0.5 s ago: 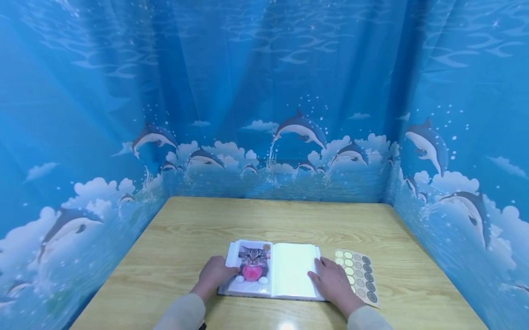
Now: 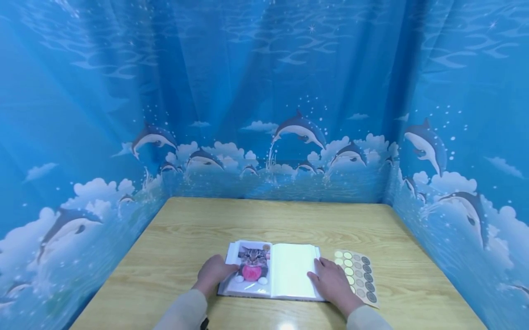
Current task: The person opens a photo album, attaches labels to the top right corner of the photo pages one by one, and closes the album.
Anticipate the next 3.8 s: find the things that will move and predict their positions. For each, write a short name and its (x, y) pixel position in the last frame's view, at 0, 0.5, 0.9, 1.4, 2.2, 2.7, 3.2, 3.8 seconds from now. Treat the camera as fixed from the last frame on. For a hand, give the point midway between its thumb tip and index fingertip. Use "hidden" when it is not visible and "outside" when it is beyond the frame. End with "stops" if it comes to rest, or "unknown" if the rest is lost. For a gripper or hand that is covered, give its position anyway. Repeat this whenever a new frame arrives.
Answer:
photo album: (272, 270) (272, 270) (272, 270) (274, 268) (281, 267) (289, 269) stops
left hand: (230, 271) (227, 268) (224, 263) (233, 260) (260, 240) (287, 248) (293, 268) (279, 274)

